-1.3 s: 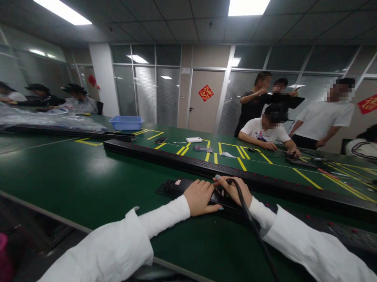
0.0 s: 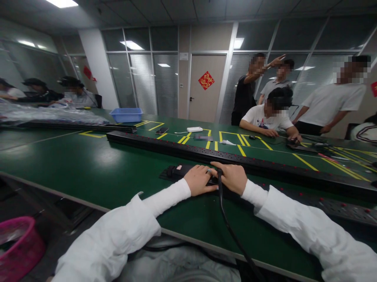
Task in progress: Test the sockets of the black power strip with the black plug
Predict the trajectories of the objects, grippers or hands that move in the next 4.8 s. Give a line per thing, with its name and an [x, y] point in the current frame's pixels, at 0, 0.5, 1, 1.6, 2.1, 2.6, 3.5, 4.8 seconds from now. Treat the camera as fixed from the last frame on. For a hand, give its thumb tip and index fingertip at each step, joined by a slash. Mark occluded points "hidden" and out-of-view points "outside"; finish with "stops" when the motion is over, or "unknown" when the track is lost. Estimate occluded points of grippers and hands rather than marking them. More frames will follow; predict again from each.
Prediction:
long black power strip: [283, 195] [269, 191] [269, 190] [270, 189] [270, 187] [268, 189] [269, 189] [264, 191]
black plug with cable: [219, 173] [218, 175] [219, 176] [219, 176] [213, 175] stops
left hand: [219, 189]/[212, 175] [217, 186]/[214, 170] [218, 186]/[214, 170] [218, 186]/[214, 170] [211, 185]/[210, 170] stops
right hand: [212, 170]/[212, 162] [215, 176]/[212, 162] [217, 177]/[212, 165] [216, 177]/[216, 171] [211, 178]/[212, 174] [211, 180]/[210, 172] [211, 180]/[210, 172] [219, 141]/[214, 138]

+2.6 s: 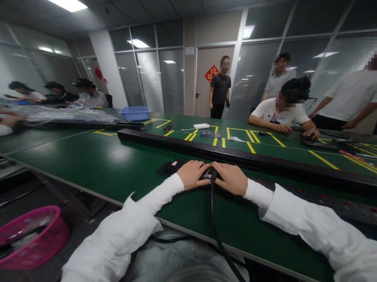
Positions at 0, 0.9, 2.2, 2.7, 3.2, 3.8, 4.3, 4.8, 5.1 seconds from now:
long black power strip: [272, 188] [273, 188] [268, 190] [250, 181] [252, 185] [271, 188] stops
right hand: [212, 178]/[211, 170] [212, 178]/[212, 170] [223, 138]/[217, 135] [214, 131]/[215, 128] [216, 137]/[217, 135] [216, 178]/[211, 167] [208, 175]/[213, 170] stops

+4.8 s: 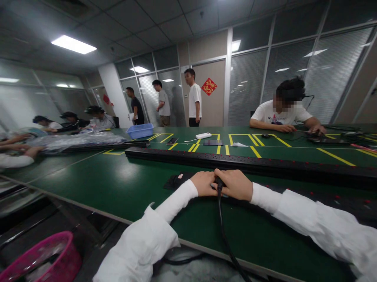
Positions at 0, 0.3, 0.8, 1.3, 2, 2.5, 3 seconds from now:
left hand: [222, 194]/[215, 180] [220, 194]/[217, 181] [219, 193]/[219, 180] [222, 194]/[216, 180] [220, 187]/[221, 173] [219, 189]/[221, 172] [221, 186]/[220, 172]
right hand: [212, 184]/[217, 178] [213, 184]/[217, 178] [217, 185]/[218, 179] [218, 185]/[218, 179] [219, 181]/[218, 176] stops

